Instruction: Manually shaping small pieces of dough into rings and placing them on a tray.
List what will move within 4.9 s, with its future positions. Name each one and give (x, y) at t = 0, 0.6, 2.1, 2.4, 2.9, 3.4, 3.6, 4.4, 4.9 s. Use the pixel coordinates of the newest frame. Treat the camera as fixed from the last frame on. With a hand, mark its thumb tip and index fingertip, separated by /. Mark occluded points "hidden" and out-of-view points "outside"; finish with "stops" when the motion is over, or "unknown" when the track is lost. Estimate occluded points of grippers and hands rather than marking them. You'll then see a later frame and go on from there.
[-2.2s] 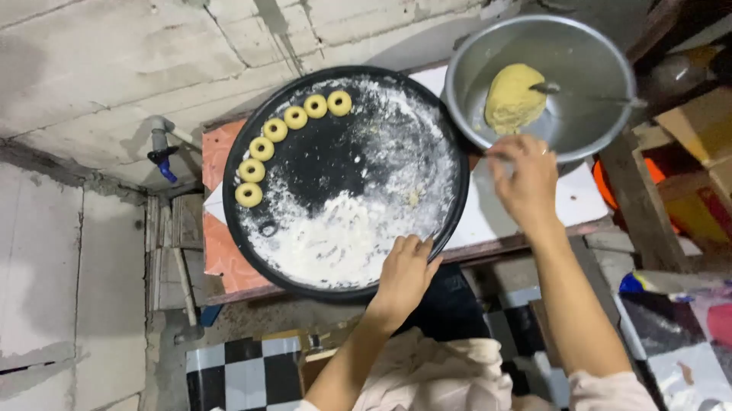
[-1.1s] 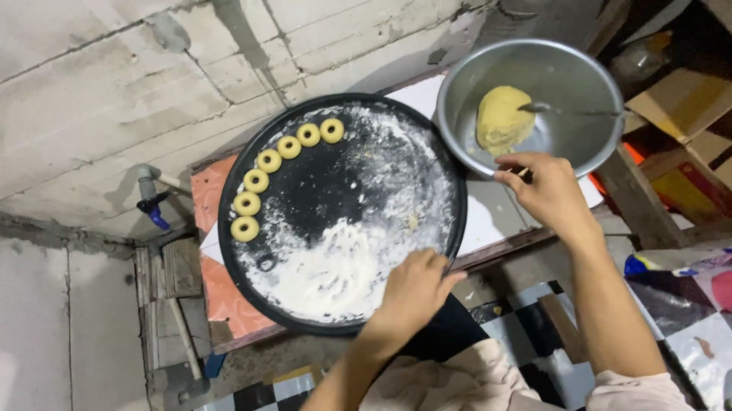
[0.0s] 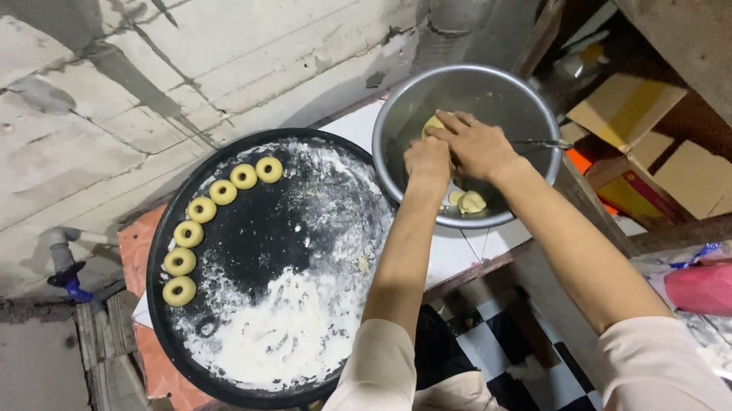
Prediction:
small piece of yellow dough: hidden hidden hidden hidden (419, 132) (425, 144) (430, 136) (384, 148) (330, 232)
left hand: (439, 158)/(431, 147) (438, 167)/(423, 142) (446, 158)/(428, 185) (438, 151)/(431, 176) (421, 146)/(418, 111) (431, 152)/(428, 119) (429, 151)/(424, 141) (410, 133)/(407, 136) (276, 218)/(304, 255)
right hand: (462, 170)/(433, 131) (447, 167)/(427, 134) (455, 161)/(446, 149) (442, 155)/(442, 154) (431, 128)/(426, 112) (432, 141)/(429, 115) (431, 145)/(422, 116) (430, 131)/(419, 126) (448, 198)/(431, 190)

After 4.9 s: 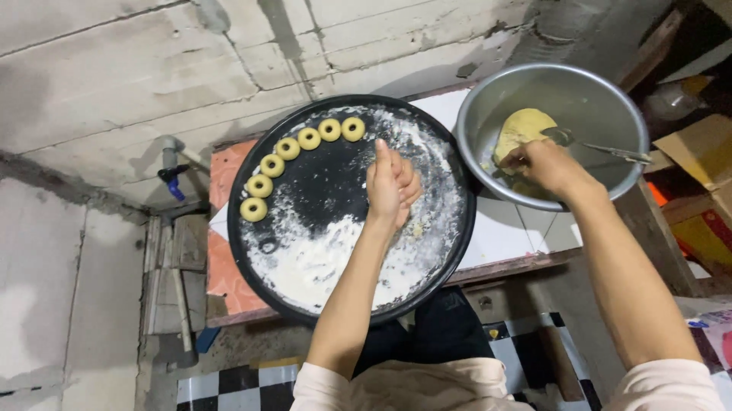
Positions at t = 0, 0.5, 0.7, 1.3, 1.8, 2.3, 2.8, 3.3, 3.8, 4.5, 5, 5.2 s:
small piece of yellow dough: (415, 166) (348, 228) (367, 222) (418, 195) (401, 157) (381, 162) (373, 163) (346, 203) (397, 165) (379, 176) (386, 170) (379, 162)
left hand: (375, 139)/(389, 178) (351, 206)/(326, 196) (344, 189)/(363, 177) (382, 225)/(384, 215) (433, 295)/(428, 271) (423, 315)/(424, 292) (424, 316)/(424, 295) (424, 315)/(423, 294) (424, 315)/(423, 295) (425, 315)/(424, 294) (390, 270)/(393, 252) (337, 189)/(334, 177)
right hand: (522, 174)/(506, 166) (492, 152)/(475, 130) (350, 238)/(344, 197) (405, 195)/(400, 202) (400, 171)/(399, 137) (399, 169)/(395, 174) (375, 162)/(384, 162) (365, 203)/(365, 213) (415, 168)/(409, 176) (381, 172)/(377, 171) (396, 150)/(386, 155) (371, 158)/(365, 146)

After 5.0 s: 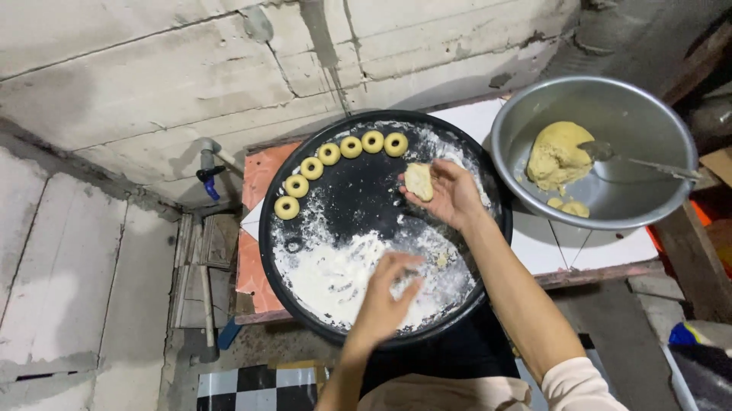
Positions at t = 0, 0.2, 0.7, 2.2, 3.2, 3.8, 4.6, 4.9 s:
small piece of yellow dough: (419, 182) (412, 173) (402, 198) (407, 205) (384, 217) (407, 209) (415, 203) (400, 203)
left hand: (421, 281)/(425, 263) (372, 198)/(369, 186) (383, 197)/(383, 187) (423, 202)/(423, 181) (380, 208)/(363, 193) (342, 187)/(373, 173) (430, 204)/(427, 184) (406, 192)/(413, 184)
right hand: (430, 162)/(419, 166) (405, 168)/(399, 157) (411, 169)/(393, 193) (458, 172)/(452, 167) (400, 197)/(391, 184) (402, 197)/(392, 196) (420, 180)/(422, 172) (451, 172)/(443, 162)

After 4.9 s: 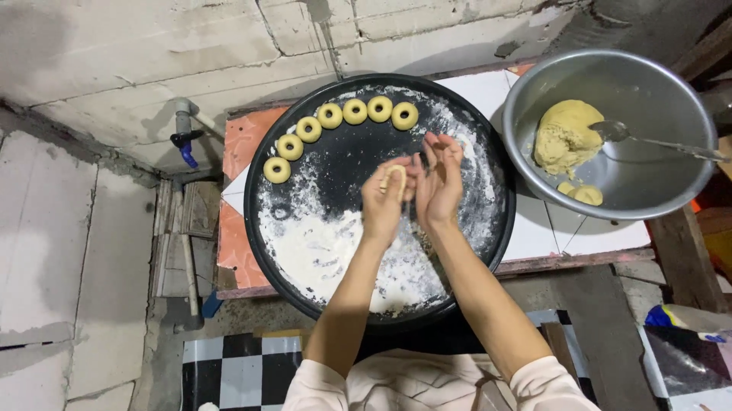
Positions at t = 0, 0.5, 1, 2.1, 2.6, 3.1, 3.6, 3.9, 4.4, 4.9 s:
small piece of yellow dough: (393, 180) (361, 181) (373, 190) (422, 173) (378, 178) (374, 188) (371, 197) (367, 193) (411, 191) (423, 198)
left hand: (400, 169)/(408, 160) (346, 158)/(360, 193) (322, 166)/(353, 146) (428, 166)/(431, 146) (380, 171)/(383, 159) (317, 171)/(348, 202) (356, 165)/(358, 159) (343, 164)/(360, 151) (318, 158)/(348, 153) (366, 163)/(377, 159)
right hand: (450, 149)/(442, 137) (410, 159)/(395, 157) (359, 194)/(357, 168) (433, 155)/(433, 148) (411, 173)/(396, 170) (397, 200)/(391, 194) (418, 157)/(414, 150) (371, 196)/(364, 174) (408, 179)/(399, 175) (424, 160)/(422, 150)

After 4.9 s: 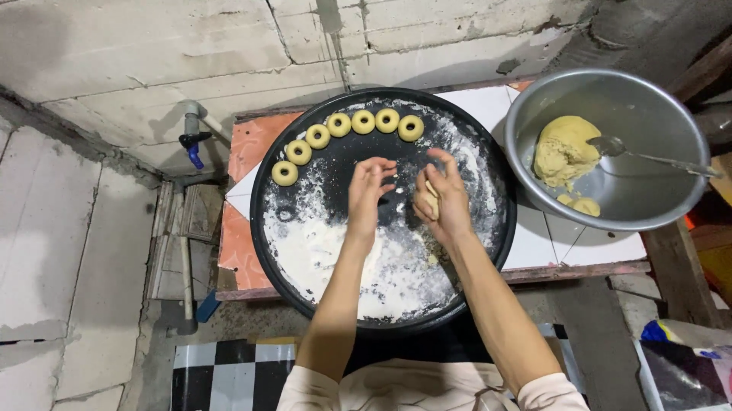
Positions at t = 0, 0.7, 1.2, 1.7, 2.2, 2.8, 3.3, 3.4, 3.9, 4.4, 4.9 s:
small piece of yellow dough: (430, 201) (426, 194) (383, 196) hidden hidden hidden (375, 201) (381, 194) (384, 191) (391, 198) (385, 206)
left hand: (376, 164)/(386, 162) (429, 202)/(437, 177) (375, 181)/(396, 186) (363, 171)/(371, 205) (365, 171)/(370, 202) (367, 172)/(371, 202) (366, 171)/(379, 194) (371, 174)/(387, 176) (385, 177)/(391, 172) (368, 172)/(394, 170) (349, 179)/(371, 163)
right hand: (432, 163)/(431, 153) (464, 166)/(447, 150) (434, 176)/(435, 168) (409, 261)/(410, 260) (405, 257)/(406, 259) (429, 246)/(423, 249) (416, 249)/(405, 250) (411, 246)/(405, 244) (412, 176)/(407, 169) (410, 188)/(401, 170) (374, 213)/(373, 195)

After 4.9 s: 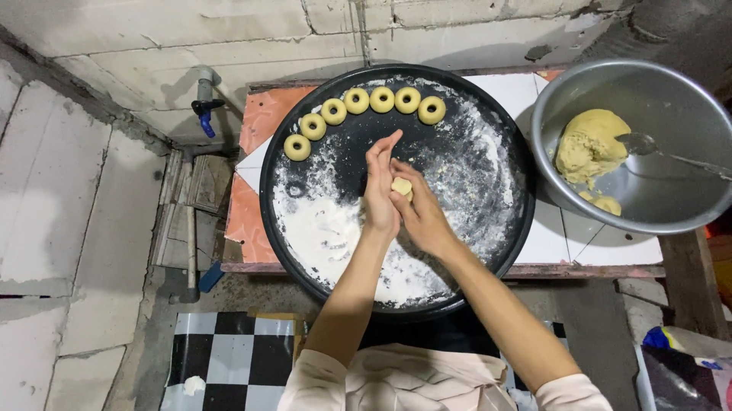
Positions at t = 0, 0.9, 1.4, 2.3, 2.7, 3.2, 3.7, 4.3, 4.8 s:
small piece of yellow dough: (401, 187) (444, 189) (454, 189) (438, 201) (430, 223) (445, 235) (439, 238) (446, 246) (443, 235)
left hand: (367, 156)/(391, 141) (413, 164)/(417, 162) (459, 198)/(472, 172) (451, 211)/(449, 145) (448, 227)/(441, 144) (441, 225)/(416, 126) (440, 217)/(418, 130) (450, 230)/(434, 140) (447, 251)/(447, 152)
right hand: (389, 194)/(389, 176) (438, 183)/(448, 159) (474, 158)/(453, 140) (447, 163)/(436, 121) (448, 215)/(449, 132) (466, 223)/(468, 142) (471, 241)/(487, 163) (483, 189)/(489, 129) (443, 213)/(493, 141)

